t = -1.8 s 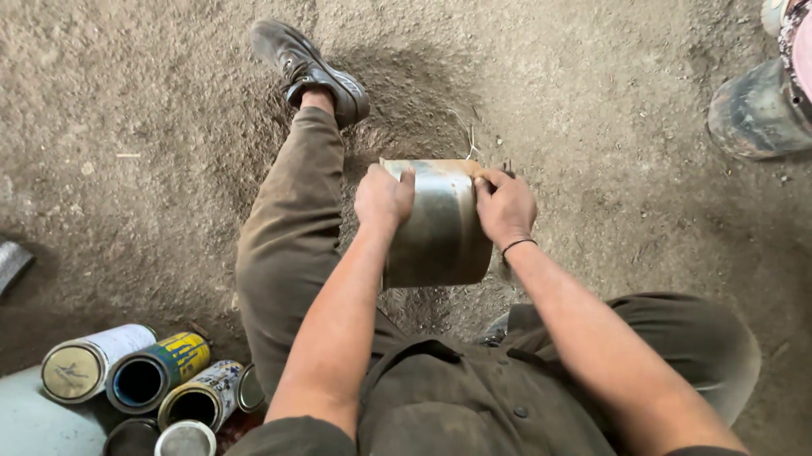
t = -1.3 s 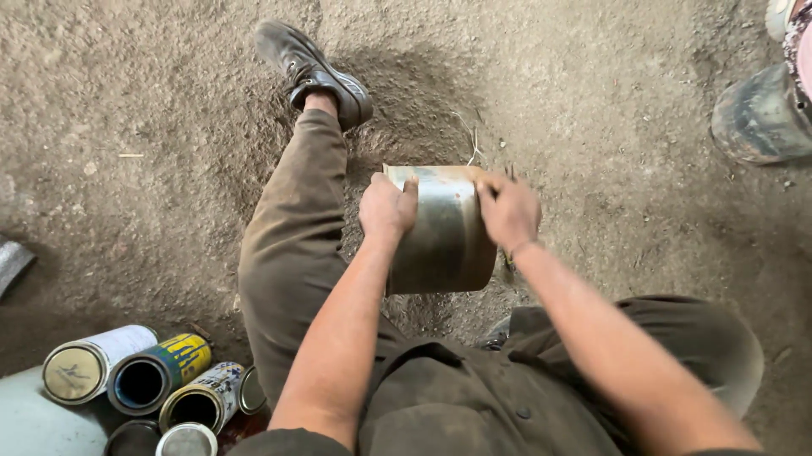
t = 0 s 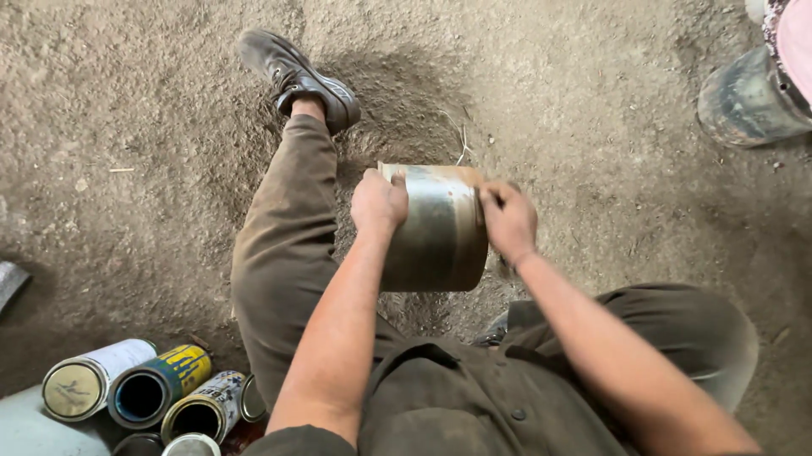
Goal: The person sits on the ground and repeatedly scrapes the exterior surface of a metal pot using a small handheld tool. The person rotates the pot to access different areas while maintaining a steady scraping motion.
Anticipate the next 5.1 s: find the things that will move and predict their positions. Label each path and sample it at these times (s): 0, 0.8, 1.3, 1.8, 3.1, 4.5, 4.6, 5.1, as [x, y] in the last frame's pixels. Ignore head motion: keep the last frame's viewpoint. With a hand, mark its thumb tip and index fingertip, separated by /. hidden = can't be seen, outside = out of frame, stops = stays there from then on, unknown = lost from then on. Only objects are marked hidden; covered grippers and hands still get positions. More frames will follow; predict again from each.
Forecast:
small flat brown scraper: [482, 205] [481, 204] [485, 208] [484, 219] [498, 219] [486, 201] [487, 201] [491, 210]
left hand: [401, 171]/[380, 182] [395, 175]/[374, 184] [398, 176]/[376, 184] [397, 177]/[375, 187] [404, 174]/[383, 184] [402, 196]/[381, 204] stops
right hand: [482, 193]/[481, 190] [481, 202]/[475, 199] [482, 207]/[476, 201] [479, 214]/[477, 210] [483, 214]/[480, 206] [486, 199]/[486, 198] [485, 194]/[486, 195] [485, 206]/[484, 204]

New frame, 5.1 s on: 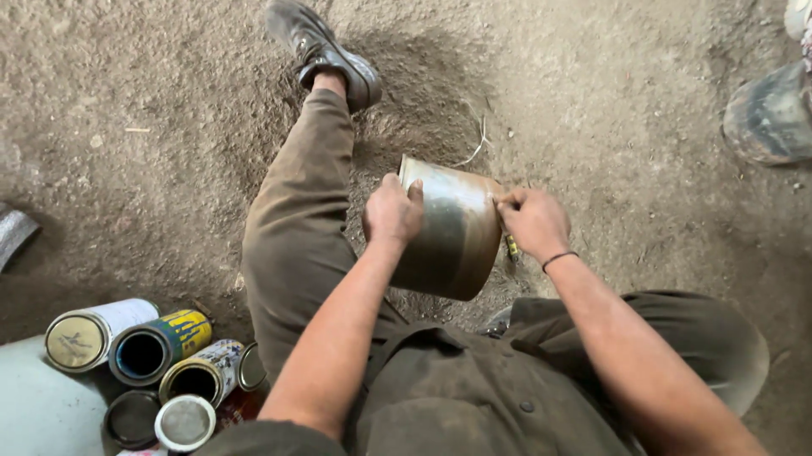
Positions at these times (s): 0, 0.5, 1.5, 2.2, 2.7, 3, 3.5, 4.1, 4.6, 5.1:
metal pot with rusty base: [447, 229] [446, 225] [447, 216] [445, 217] [440, 219] [438, 220] [436, 219] [431, 217] [431, 212] [448, 228]
small flat brown scraper: [504, 204] [546, 169] [499, 217] [505, 224] [503, 226] [500, 192] [507, 205] [504, 233] [490, 209] [553, 219]
left hand: [418, 182]/[395, 188] [421, 174]/[399, 181] [423, 157]/[404, 164] [416, 152]/[399, 162] [411, 154]/[396, 163] [405, 158]/[391, 167] [407, 156]/[394, 164] [399, 152]/[388, 161] [403, 174]/[388, 166] [440, 187]/[430, 174]
right hand: [498, 200]/[497, 198] [541, 186]/[562, 148] [472, 242]/[499, 197] [451, 263]/[491, 200] [451, 277]/[491, 218] [449, 223]/[492, 172] [452, 246]/[501, 186] [446, 271]/[493, 208] [480, 212]/[495, 187] [548, 225]/[552, 211]

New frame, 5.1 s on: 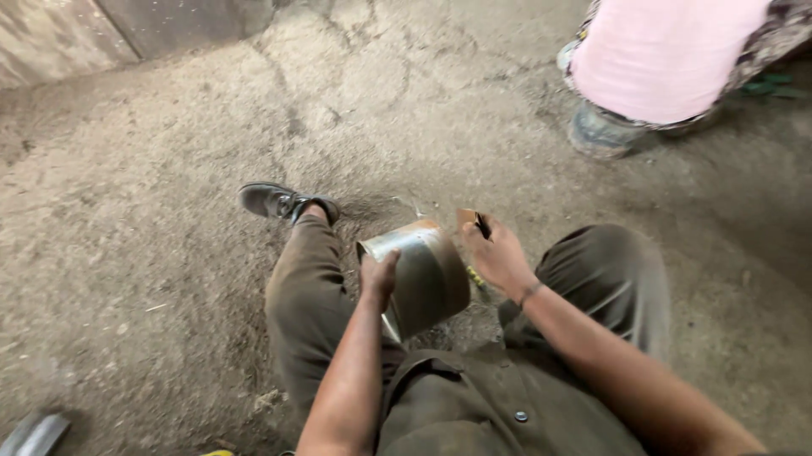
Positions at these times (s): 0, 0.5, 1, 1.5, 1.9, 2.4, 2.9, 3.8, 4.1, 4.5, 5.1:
metal pot with rusty base: [416, 279] [405, 274] [404, 268] [408, 268] [408, 269] [405, 266] [410, 267] [410, 265] [419, 258] [410, 267] [408, 271]
small flat brown scraper: [471, 224] [476, 256] [467, 263] [474, 259] [473, 258] [468, 260] [474, 263] [475, 262] [473, 278] [493, 266] [486, 229]
left hand: [394, 247]/[388, 247] [390, 257]/[358, 249] [394, 266]/[368, 253] [395, 261]/[370, 251] [416, 276]/[395, 262] [438, 326]/[426, 319] [443, 328]/[432, 324] [445, 327]/[432, 318] [466, 327]/[450, 319] [474, 340]/[456, 332] [166, 284]/[176, 282]
right hand: [467, 226]/[471, 222] [477, 262]/[476, 254] [468, 264]/[465, 258] [476, 256]/[475, 253] [473, 255]/[473, 258] [470, 255]/[468, 261] [477, 254]/[479, 251] [478, 257]/[476, 254] [482, 311]/[473, 268] [511, 258]/[495, 255] [497, 217]/[484, 223]

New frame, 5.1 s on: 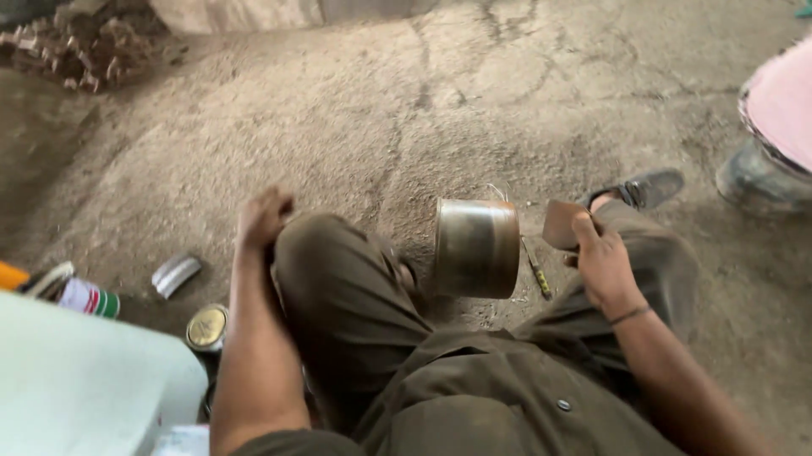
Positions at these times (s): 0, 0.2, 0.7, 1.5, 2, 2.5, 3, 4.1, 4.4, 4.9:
metal pot with rusty base: [476, 248] [476, 248] [476, 248] [480, 250] [491, 263] [512, 247] [506, 237] stops
small flat brown scraper: [565, 225] [556, 214] [553, 225] [519, 235] [528, 234] [555, 242] [542, 230] [543, 224] [546, 239] [547, 241]
left hand: [287, 182]/[293, 185] [313, 197]/[335, 204] [334, 201]/[343, 214] [469, 216]/[463, 235] [472, 233]/[470, 237] [495, 217]/[489, 228] [484, 212]/[471, 218] [487, 209]/[478, 220] stops
right hand: [580, 215]/[566, 221] [565, 204]/[558, 213] [557, 214]/[551, 218] [513, 230]/[516, 232] [524, 225]/[530, 226] [550, 234]/[562, 232] [536, 224]/[546, 219] [533, 218]/[544, 216] [538, 226]/[546, 223] [537, 226]/[560, 214]

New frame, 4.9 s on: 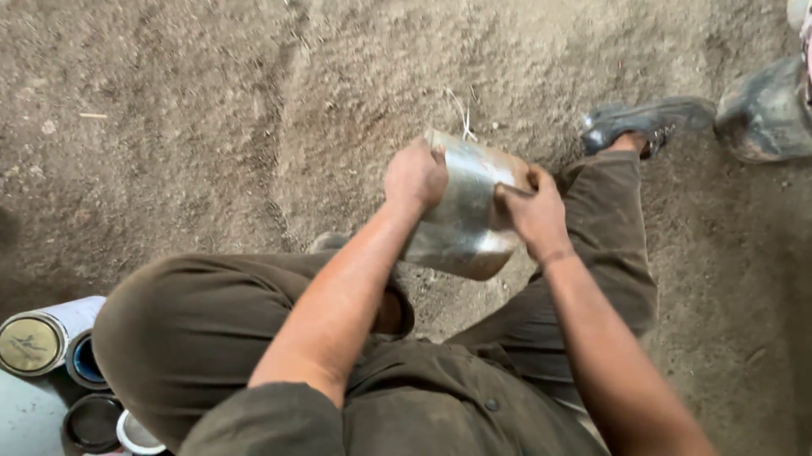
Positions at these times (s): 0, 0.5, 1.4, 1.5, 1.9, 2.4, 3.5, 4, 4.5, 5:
small flat brown scraper: [510, 203] [498, 202] [504, 207] [490, 193] [505, 210] [503, 212] [489, 184] [482, 187] [503, 212] [497, 232]
left hand: [438, 148]/[425, 153] [439, 154]/[423, 160] [434, 162]/[421, 169] [433, 165]/[421, 172] [438, 163]/[426, 171] [435, 159]/[425, 171] [432, 144]/[423, 154] [430, 148]/[421, 159] [431, 147]/[423, 157] [420, 159]/[412, 167]
right hand: [501, 183]/[533, 162] [493, 187]/[533, 167] [492, 192]/[544, 174] [495, 179]/[540, 164] [497, 204]/[536, 183] [491, 207]/[530, 184] [492, 169]/[537, 148] [482, 173]/[529, 149] [510, 194]/[530, 185] [507, 216]/[514, 213]

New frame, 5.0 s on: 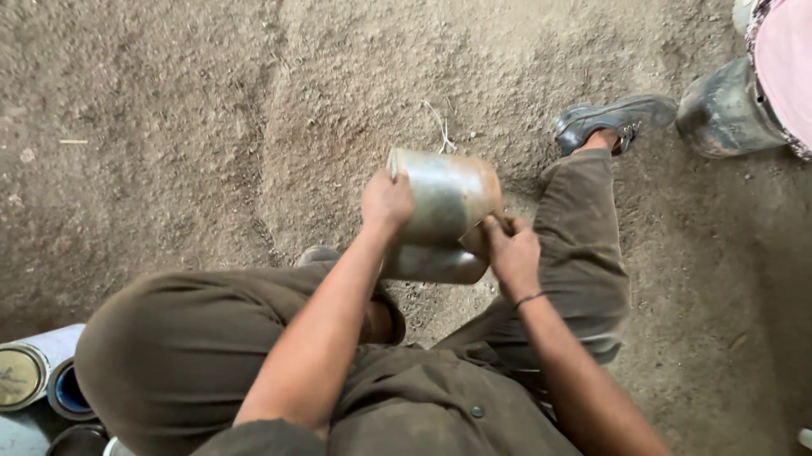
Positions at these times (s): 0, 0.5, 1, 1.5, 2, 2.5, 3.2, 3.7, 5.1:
metal pot with rusty base: [439, 217] [392, 210] stops
small flat brown scraper: [481, 236] [464, 214] [445, 219] [445, 196] [444, 216] [432, 234] [442, 193] [442, 206] [444, 227]
left hand: [403, 169]/[395, 177] [352, 153]/[345, 163] [351, 144]/[348, 155] [350, 145]/[345, 155] stops
right hand: [489, 219]/[496, 216] [471, 197]/[477, 192] [450, 197]/[447, 194] [441, 184]/[440, 177] [435, 203]/[435, 194] [435, 213]/[435, 200] [448, 180]/[444, 175] [444, 195]/[441, 188] [437, 215]/[436, 209]

